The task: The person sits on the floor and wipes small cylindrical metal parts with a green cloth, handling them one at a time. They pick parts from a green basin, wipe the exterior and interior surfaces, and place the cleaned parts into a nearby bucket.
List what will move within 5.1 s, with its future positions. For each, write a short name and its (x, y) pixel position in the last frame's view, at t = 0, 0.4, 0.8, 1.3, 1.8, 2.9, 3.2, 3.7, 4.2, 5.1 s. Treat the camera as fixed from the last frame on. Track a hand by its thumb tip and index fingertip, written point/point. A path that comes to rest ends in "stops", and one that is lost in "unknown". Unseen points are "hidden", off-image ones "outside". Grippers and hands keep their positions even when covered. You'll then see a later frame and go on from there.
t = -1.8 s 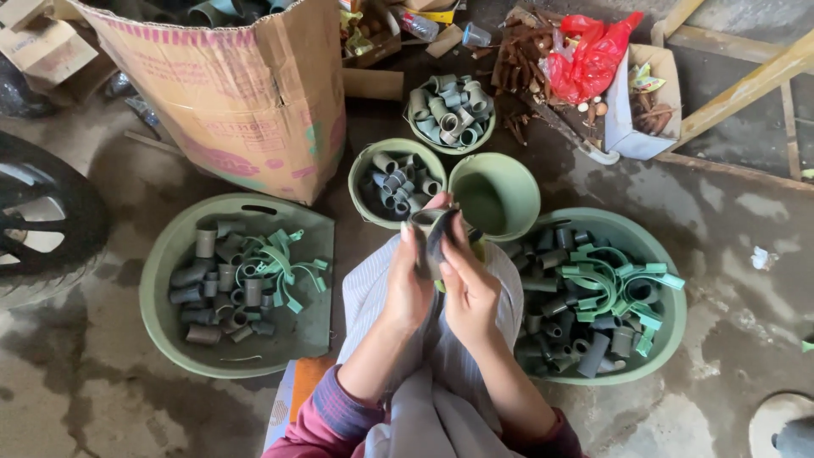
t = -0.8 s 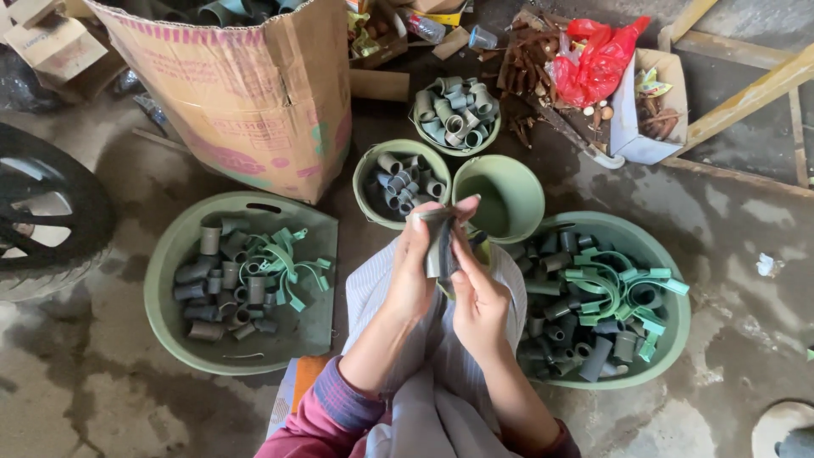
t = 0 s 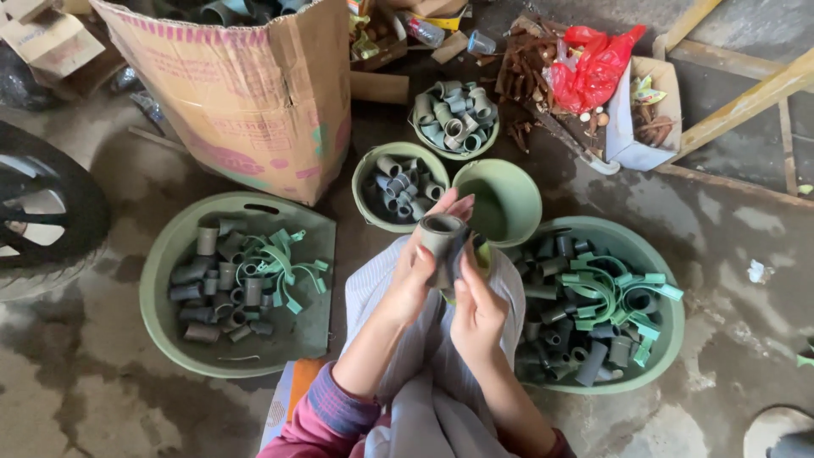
grey cylindrical pipe fitting: (438, 247) (437, 251) (430, 249) (433, 244) (404, 235) (427, 241) (426, 246) (440, 250) (452, 258) (434, 269)
green and dark grey cloth: (455, 265) (457, 264) (474, 264) (448, 265) (442, 277) (454, 262) (443, 257) (466, 276) (459, 287) (438, 250)
left hand: (419, 248)/(451, 189) (426, 231)/(471, 195) (431, 240)/(427, 190) (411, 221)/(437, 208) (381, 213)/(401, 201) (391, 218)/(415, 189) (391, 230)/(430, 204) (430, 251)/(429, 210) (442, 256)/(446, 222) (421, 247)/(430, 203)
right hand: (462, 280)/(463, 255) (462, 286)/(464, 260) (504, 281)/(509, 256) (454, 282)/(452, 256) (459, 291)/(451, 276) (461, 278)/(462, 258) (454, 271)/(449, 256) (474, 270)/(477, 260) (471, 263)/(466, 253) (445, 262)/(441, 227)

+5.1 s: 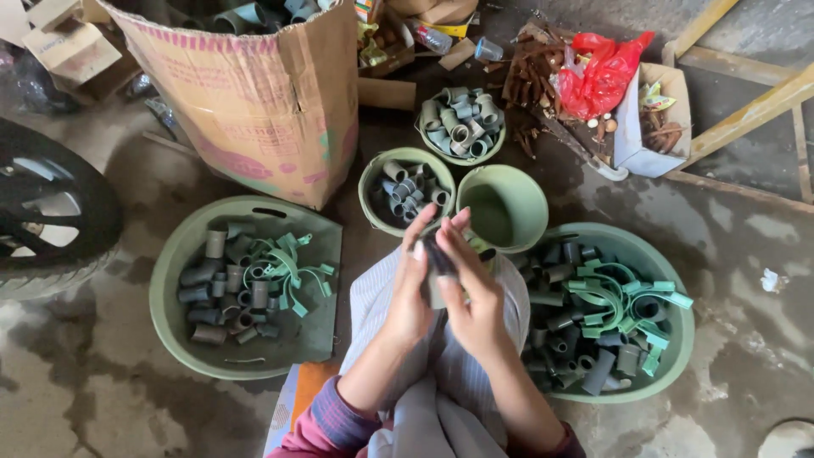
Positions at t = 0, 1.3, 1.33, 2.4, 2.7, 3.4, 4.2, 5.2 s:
grey cylindrical pipe fitting: (435, 274) (417, 276) (421, 275) (439, 272) (443, 272) (455, 279) (454, 268) (416, 245)
green and dark grey cloth: (439, 254) (473, 272) (469, 271) (446, 265) (465, 266) (481, 283) (467, 296) (436, 267)
left hand: (422, 251)/(432, 208) (377, 290)/(416, 224) (381, 291)/(420, 222) (421, 290)/(435, 210) (418, 245)/(448, 249) (473, 298)/(453, 254) (466, 280)/(455, 251) (392, 234)/(411, 216)
right hand: (446, 267)/(442, 232) (509, 280)/(506, 250) (484, 291)/(481, 258) (436, 294)/(428, 262) (461, 282)/(473, 249) (487, 275)/(513, 236) (481, 262)/(503, 224) (446, 280)/(431, 272)

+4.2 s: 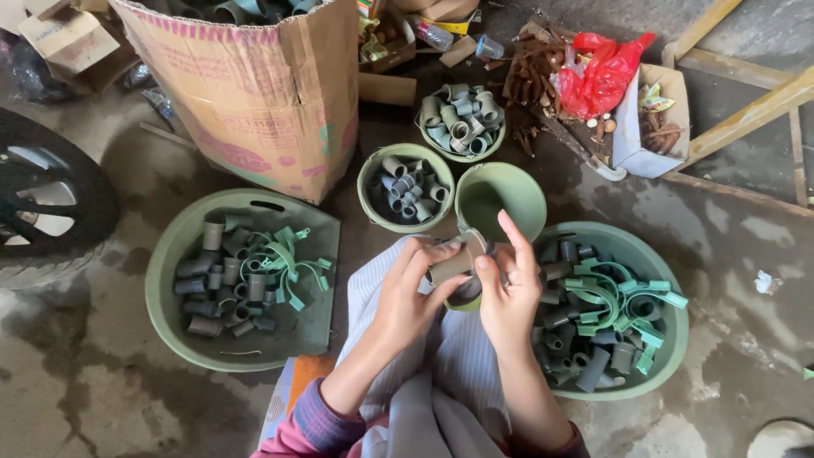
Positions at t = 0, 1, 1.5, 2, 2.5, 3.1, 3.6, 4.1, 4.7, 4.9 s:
grey cylindrical pipe fitting: (457, 263) (418, 239) (432, 263) (435, 264) (426, 254) (445, 264) (432, 253) (428, 259) (431, 258) (420, 247)
green and dark grey cloth: (468, 291) (439, 262) (455, 267) (460, 268) (435, 260) (457, 242) (451, 249) (446, 255) (445, 254) (442, 263)
left hand: (468, 275)/(458, 245) (395, 228)/(414, 211) (385, 227)/(426, 224) (393, 235)/(417, 231) (389, 220)/(423, 250) (420, 225)/(436, 246) (408, 232)/(412, 218) (402, 226)/(425, 223) (411, 230)/(442, 212) (399, 214)/(432, 210)
right hand: (483, 257)/(506, 220) (449, 274)/(433, 266) (458, 274)/(463, 235) (450, 282)/(455, 262) (409, 296)/(408, 268) (473, 246)/(465, 215) (462, 272)/(453, 242) (454, 273)/(447, 245) (454, 267)/(443, 244) (455, 282)/(439, 263)

